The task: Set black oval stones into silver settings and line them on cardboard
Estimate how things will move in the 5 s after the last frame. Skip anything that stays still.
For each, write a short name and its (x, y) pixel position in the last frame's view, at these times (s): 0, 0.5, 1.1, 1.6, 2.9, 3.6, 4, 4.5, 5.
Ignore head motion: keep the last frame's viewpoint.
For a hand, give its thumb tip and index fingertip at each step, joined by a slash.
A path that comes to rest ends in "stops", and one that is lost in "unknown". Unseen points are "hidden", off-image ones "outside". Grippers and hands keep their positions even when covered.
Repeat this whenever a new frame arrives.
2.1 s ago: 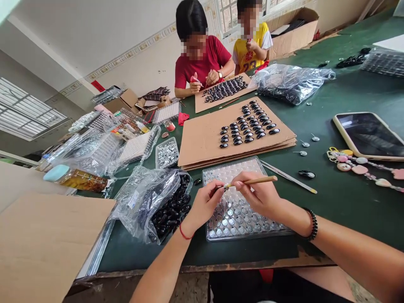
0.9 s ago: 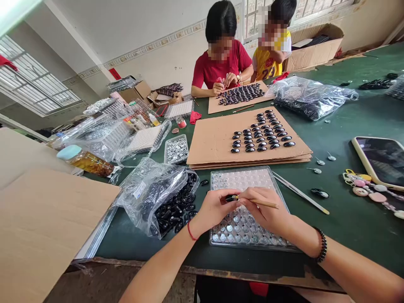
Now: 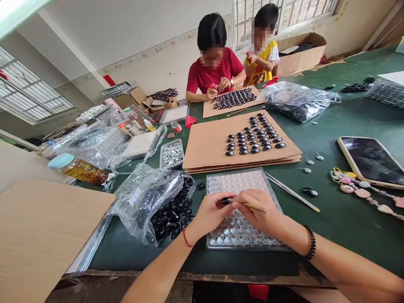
wooden pick-up stick: (249, 205) (250, 180) (260, 168) (258, 171) (247, 200) (255, 190) (269, 183) (264, 191) (256, 195)
black oval stone: (226, 200) (224, 197) (231, 132) (232, 136) stops
black oval stone: hidden hidden hidden hidden hidden hidden hidden (187, 219) (220, 195)
small silver setting: hidden hidden hidden hidden (226, 202) (224, 195) (233, 187) (227, 194) (227, 194)
left hand: (237, 204)/(239, 198) (228, 192)/(232, 194) (236, 128)/(234, 129) unknown
right hand: (235, 204)/(236, 208) (243, 180)/(238, 192) (256, 163)/(249, 176) (249, 170)/(245, 180) (232, 200)/(237, 205) (243, 189)/(241, 194) (257, 179)/(252, 183) (249, 188)/(246, 192) (241, 194)/(241, 198)

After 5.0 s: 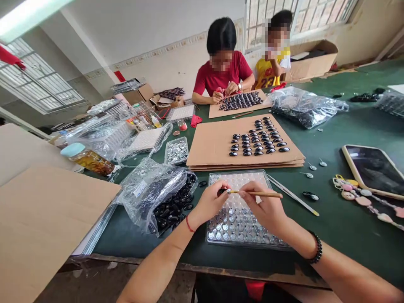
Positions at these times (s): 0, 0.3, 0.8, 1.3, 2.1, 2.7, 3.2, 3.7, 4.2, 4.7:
wooden pick-up stick: (257, 194) (259, 194) (260, 198) (257, 203) (256, 187) (261, 174) (258, 175) (250, 185) (256, 192) (271, 194)
black oval stone: (222, 191) (226, 195) (231, 195) (231, 195) (230, 196) (229, 131) (244, 128) (242, 134) stops
left hand: (231, 193)/(232, 192) (239, 202)/(240, 196) (239, 202)/(240, 195) (240, 202)/(240, 194) (238, 196)/(241, 197) (230, 132)/(229, 132) (247, 128)/(245, 129) (228, 162)/(229, 161) (236, 195)/(236, 184) (241, 202)/(240, 195)
right hand: (243, 191)/(242, 195) (244, 194)/(242, 199) (245, 196)/(243, 200) (242, 198)/(242, 204) (242, 188)/(243, 197) (256, 168)/(256, 183) (255, 167)/(254, 180) (243, 187)/(244, 197) (243, 194)/(241, 201) (260, 192)/(252, 196)

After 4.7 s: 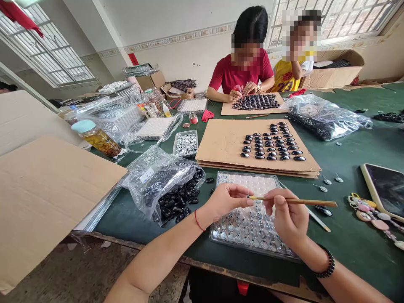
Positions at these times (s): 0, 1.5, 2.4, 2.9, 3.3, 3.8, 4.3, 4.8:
wooden pick-up stick: (293, 201) (276, 203) (277, 206) (276, 204) (276, 206) (281, 204) (275, 208) (274, 209)
black oval stone: hidden hidden (198, 221) (201, 212) (203, 209) (217, 186) (239, 199) (239, 199)
left hand: (256, 205)/(253, 197) (233, 189)/(231, 199) (192, 201)/(190, 200) (201, 204)/(200, 207) (210, 210)/(206, 210) (220, 186)/(225, 189) (251, 207)/(250, 198) (251, 207)/(249, 197)
right hand: (280, 197)/(269, 200) (261, 200)/(256, 204) (261, 202)/(256, 206) (261, 201)/(256, 206) (260, 201)/(256, 206) (264, 201)/(259, 205) (259, 204)/(255, 208) (257, 205)/(252, 209)

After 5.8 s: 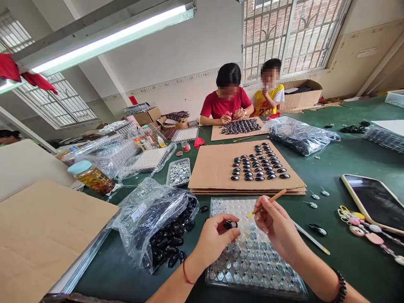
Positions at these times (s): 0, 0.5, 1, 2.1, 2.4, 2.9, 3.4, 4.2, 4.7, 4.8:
wooden pick-up stick: (267, 203) (244, 218) (237, 231) (267, 198) (259, 205) (255, 205) (254, 201) (252, 203) (258, 201) (267, 194)
black oval stone: (230, 225) (232, 226) (226, 231) (236, 230) (235, 225) (233, 171) (237, 154) (238, 155) (236, 157) (236, 157)
small silver setting: (233, 225) hidden hidden (239, 231) (237, 225) hidden hidden hidden hidden hidden
left hand: (241, 232)/(239, 222) (245, 234)/(245, 224) (240, 235)/(246, 232) (247, 241)/(246, 229) (236, 221)/(241, 220) (233, 170)/(231, 170) (238, 150)/(237, 153) (240, 157)/(235, 158) (238, 161)/(232, 161) (234, 162)/(229, 163)
right hand: (262, 198)/(256, 209) (240, 223)/(238, 228) (237, 231)/(228, 231) (252, 208)/(249, 208) (247, 212)/(244, 212) (247, 213)/(244, 215) (248, 210)/(246, 213) (247, 213)/(246, 217) (252, 207)/(248, 213) (261, 199)/(253, 210)

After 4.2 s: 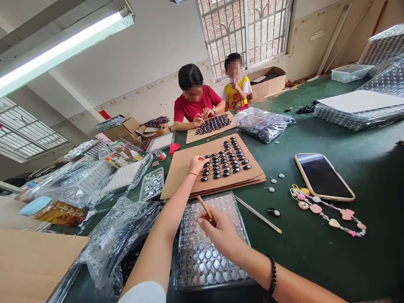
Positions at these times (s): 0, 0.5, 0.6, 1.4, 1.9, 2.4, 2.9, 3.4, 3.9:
wooden pick-up stick: (206, 209) (210, 206) (217, 197) (212, 218) (212, 221) (216, 215) (217, 217) (218, 223) (216, 220)
left hand: (209, 159)/(205, 160) (206, 164)/(201, 165) (200, 166)/(198, 167) (190, 223)/(196, 219) (193, 222)/(197, 233) (193, 228)/(194, 223) (196, 232)/(199, 223) (187, 222)/(188, 215) (171, 216)/(173, 209)
right hand: (199, 220)/(200, 224) (203, 213)/(202, 220) (210, 204)/(206, 215) (203, 223)/(211, 232) (202, 223)/(203, 229) (208, 215)/(204, 221) (207, 219)/(203, 224) stops

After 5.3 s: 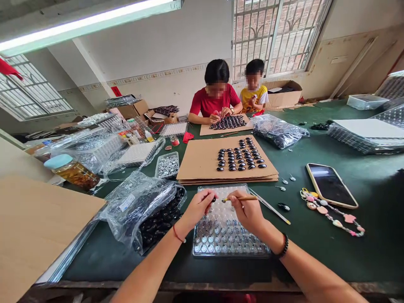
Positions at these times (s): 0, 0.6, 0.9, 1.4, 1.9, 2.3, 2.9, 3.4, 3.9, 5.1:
wooden pick-up stick: (242, 199) (250, 199) (251, 199) (251, 199) (243, 204) (242, 208) (241, 210) (240, 189) (248, 184) (250, 180)
black oval stone: (213, 199) (211, 201) (215, 203) (219, 201) (218, 204) (218, 205) (216, 203) (215, 201) (221, 148) (227, 148)
left hand: (215, 193)/(218, 198) (220, 198)/(221, 200) (225, 203)/(223, 203) (225, 205)/(224, 197) (226, 208)/(226, 200) (226, 209)/(227, 202) (225, 206)/(226, 201) (225, 203)/(222, 200) (221, 147)/(221, 147) (224, 148)/(225, 148)
right hand: (232, 197)/(228, 202) (240, 197)/(231, 203) (240, 197)/(231, 202) (240, 197)/(232, 202) (232, 203)/(227, 207) (229, 205)/(227, 210) (227, 207)/(225, 212) (236, 186)/(231, 196) (245, 178)/(237, 189) (245, 176)/(238, 186)

